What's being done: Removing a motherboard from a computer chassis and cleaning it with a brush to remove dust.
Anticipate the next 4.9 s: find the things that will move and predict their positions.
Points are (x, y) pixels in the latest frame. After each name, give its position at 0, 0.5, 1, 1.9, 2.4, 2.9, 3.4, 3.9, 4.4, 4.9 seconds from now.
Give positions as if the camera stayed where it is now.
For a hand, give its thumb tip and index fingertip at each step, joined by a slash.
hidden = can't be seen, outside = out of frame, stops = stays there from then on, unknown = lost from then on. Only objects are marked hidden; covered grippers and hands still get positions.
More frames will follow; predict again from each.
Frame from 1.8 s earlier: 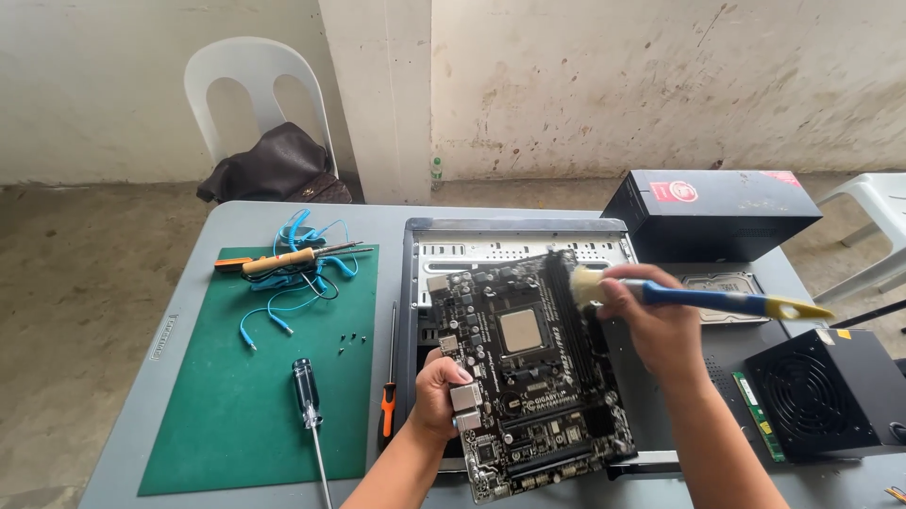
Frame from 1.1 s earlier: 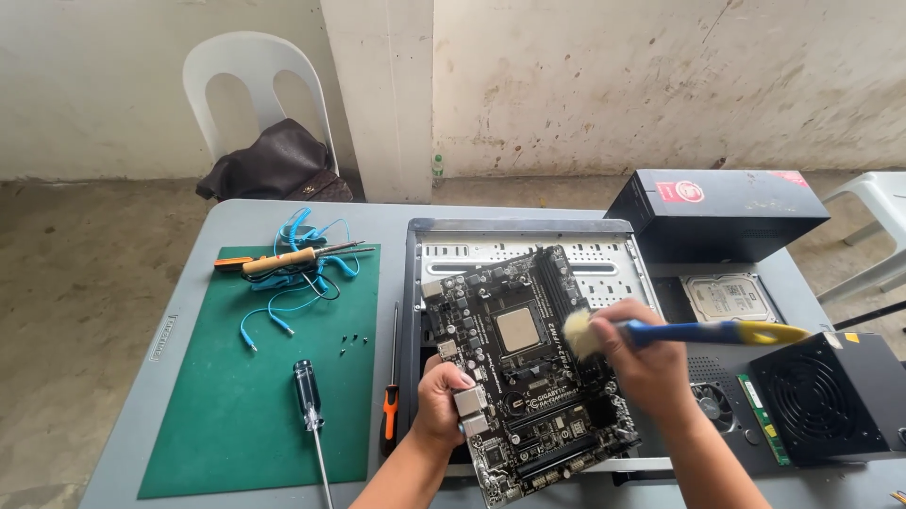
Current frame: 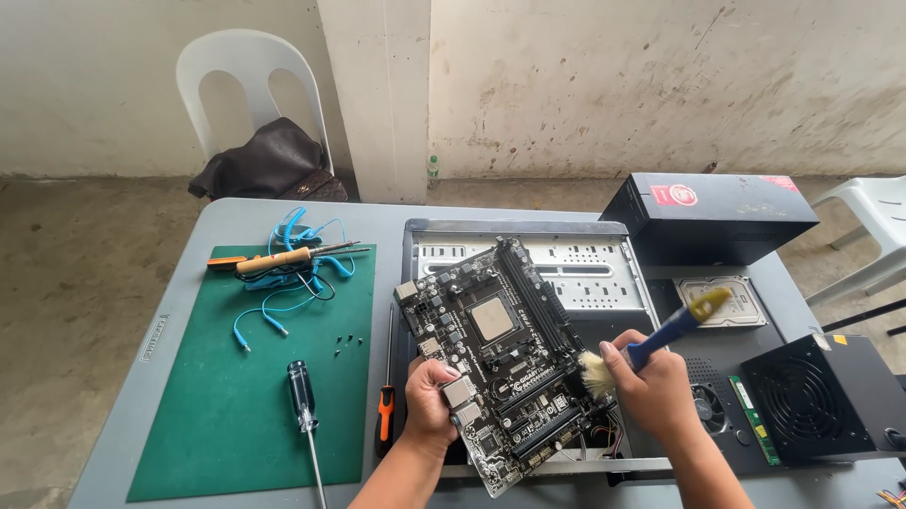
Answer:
black motherboard: (508, 363) (507, 361) (507, 358) (503, 360) (503, 357) (502, 355) (490, 351) (490, 348) (495, 357) (488, 351)
blue and yellow paintbrush: (657, 339) (580, 404) (588, 396) (594, 446) (674, 402) (640, 452) (588, 475) (671, 400) (613, 464) (627, 464)
left hand: (449, 380)/(446, 387) (451, 376)/(448, 385) (450, 375)/(445, 385) (450, 381)/(449, 389) (449, 380)/(442, 380) (445, 375)/(440, 381) (439, 371)/(431, 380) (437, 372)/(429, 381) (436, 371)/(427, 377) (431, 366)/(425, 373)
right hand: (605, 349)/(612, 370) (518, 408)/(530, 423) (536, 391)/(539, 409) (536, 416)/(539, 434) (625, 354)/(625, 351) (559, 443)/(571, 455) (529, 434)/(538, 431) (598, 365)/(603, 371) (548, 431)/(563, 440) (563, 427)/(568, 428)

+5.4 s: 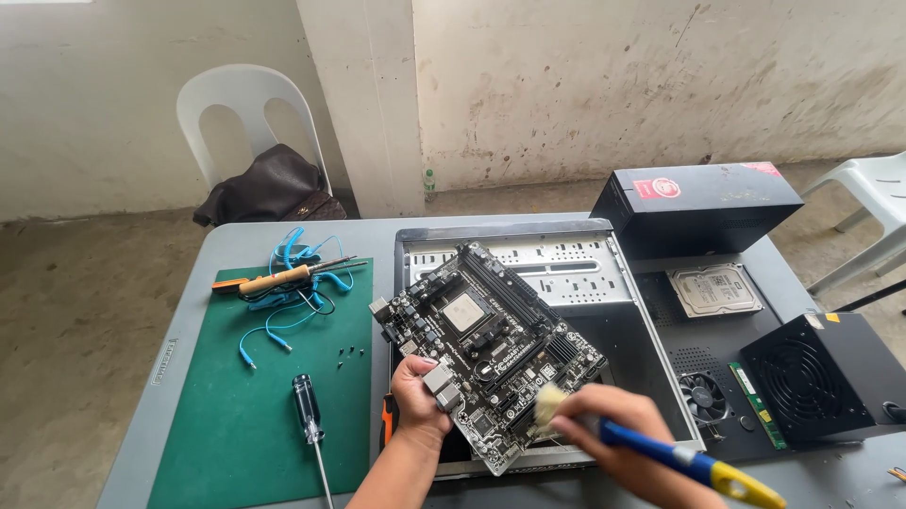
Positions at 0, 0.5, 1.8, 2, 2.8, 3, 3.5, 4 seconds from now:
black motherboard: (488, 355) (489, 357) (484, 351) (484, 350) (486, 349) (485, 350) (491, 354) (527, 379)
blue and yellow paintbrush: (648, 447) (724, 421) (699, 424) (713, 410) (720, 404) (691, 422) (713, 409) (719, 364)
left hand: (428, 369)/(425, 375) (428, 371)/(423, 377) (426, 375)/(422, 377) (429, 374)/(423, 378) (428, 374)/(424, 380) (427, 373)/(422, 380) (435, 375)/(428, 382) (455, 382)/(449, 388)
right hand: (553, 429)/(559, 428) (633, 385)/(632, 383) (604, 375)/(610, 368) (607, 369)/(612, 363) (616, 361)/(631, 353) (591, 382)/(602, 377) (620, 362)/(633, 358) (619, 363)/(616, 355)

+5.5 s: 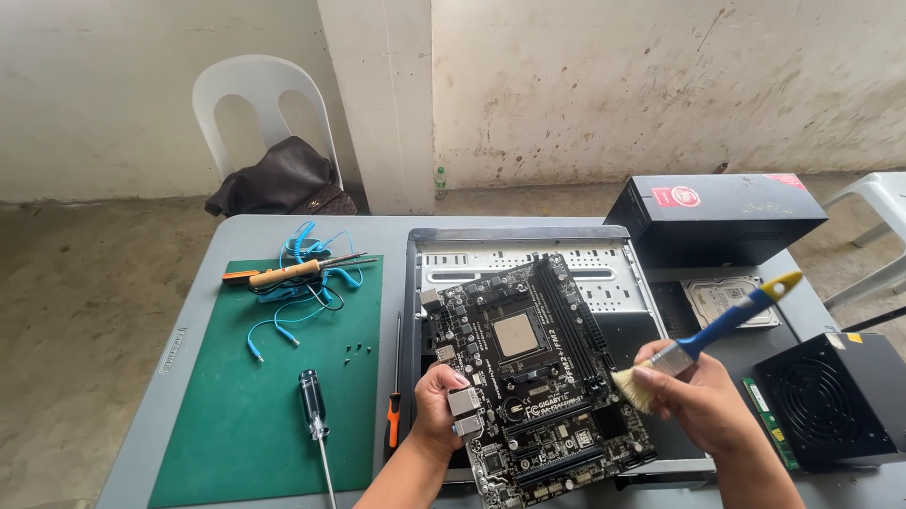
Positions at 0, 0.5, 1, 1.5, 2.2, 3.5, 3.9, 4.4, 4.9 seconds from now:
black motherboard: (534, 379) (552, 396) (562, 418) (556, 415) (527, 390) (514, 368) (505, 365) (496, 358) (493, 354)
blue and yellow paintbrush: (705, 336) (732, 276) (600, 233) (543, 257) (519, 319) (534, 393) (565, 383) (532, 428) (543, 422)
left hand: (458, 385)/(455, 389) (474, 394)/(465, 400) (496, 412)/(488, 420) (492, 410)/(479, 418) (458, 343)/(496, 360) (444, 352)/(461, 348) (435, 349)/(461, 344) (425, 348)/(445, 341) (422, 348)/(441, 343)
right hand: (635, 375)/(637, 370) (644, 298)/(641, 289) (570, 305)/(569, 293) (515, 312)/(521, 300) (480, 319)/(493, 354) (489, 383)/(512, 407) (506, 371)/(495, 402) (485, 399)/(502, 412) (484, 400)/(493, 425)

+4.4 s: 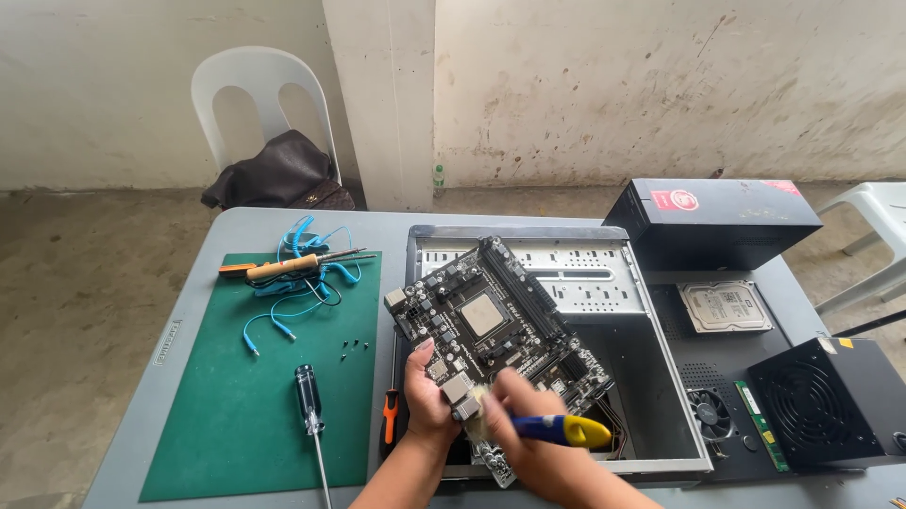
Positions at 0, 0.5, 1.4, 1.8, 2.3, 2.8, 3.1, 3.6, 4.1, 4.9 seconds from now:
black motherboard: (498, 356) (496, 352) (492, 351) (499, 356) (497, 355) (499, 358) (503, 361) (505, 364) (527, 377) (511, 373)
blue and yellow paintbrush: (535, 426) (547, 420) (552, 452) (564, 445) (570, 436) (630, 376) (618, 375) (630, 366) (605, 337) (622, 365)
left hand: (428, 345)/(448, 338) (425, 345)/(443, 340) (419, 344)/(444, 333) (428, 346)/(450, 336) (427, 348)/(445, 342) (427, 348)/(442, 343) (431, 348)/(447, 342) (433, 350)/(445, 346) (453, 356)/(465, 360) (451, 362)/(448, 377)
right hand: (489, 396)/(505, 410) (488, 397)/(497, 422) (492, 418)/(513, 436) (502, 410)/(520, 431) (511, 408)/(526, 427) (584, 340)/(596, 364) (568, 352)/(573, 382) (578, 355)/(592, 378) (557, 326)/(583, 347) (580, 361)/(592, 393)

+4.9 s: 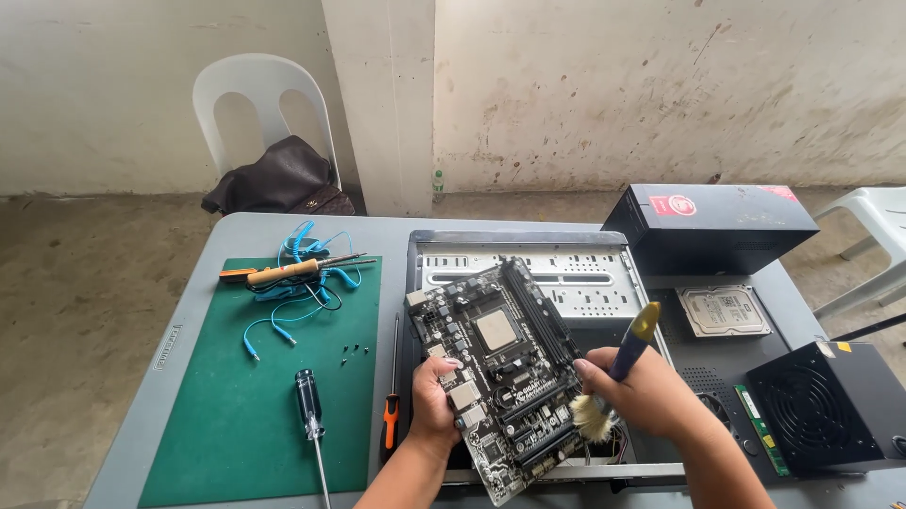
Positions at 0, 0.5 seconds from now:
blue and yellow paintbrush: (620, 368) (649, 358)
right hand: (579, 364)/(591, 395) (593, 346)/(586, 374)

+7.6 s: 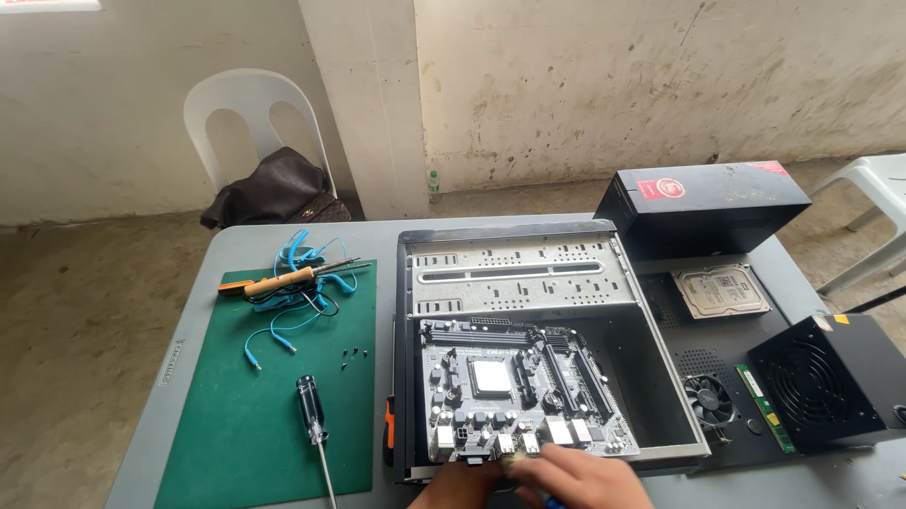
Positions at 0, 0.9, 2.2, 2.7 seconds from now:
blue and yellow paintbrush: (546, 495) (608, 495) (599, 496) (601, 498)
right hand: (519, 482)/(514, 468) (575, 459)/(579, 466) (558, 471)/(559, 454) (561, 464)/(562, 457)

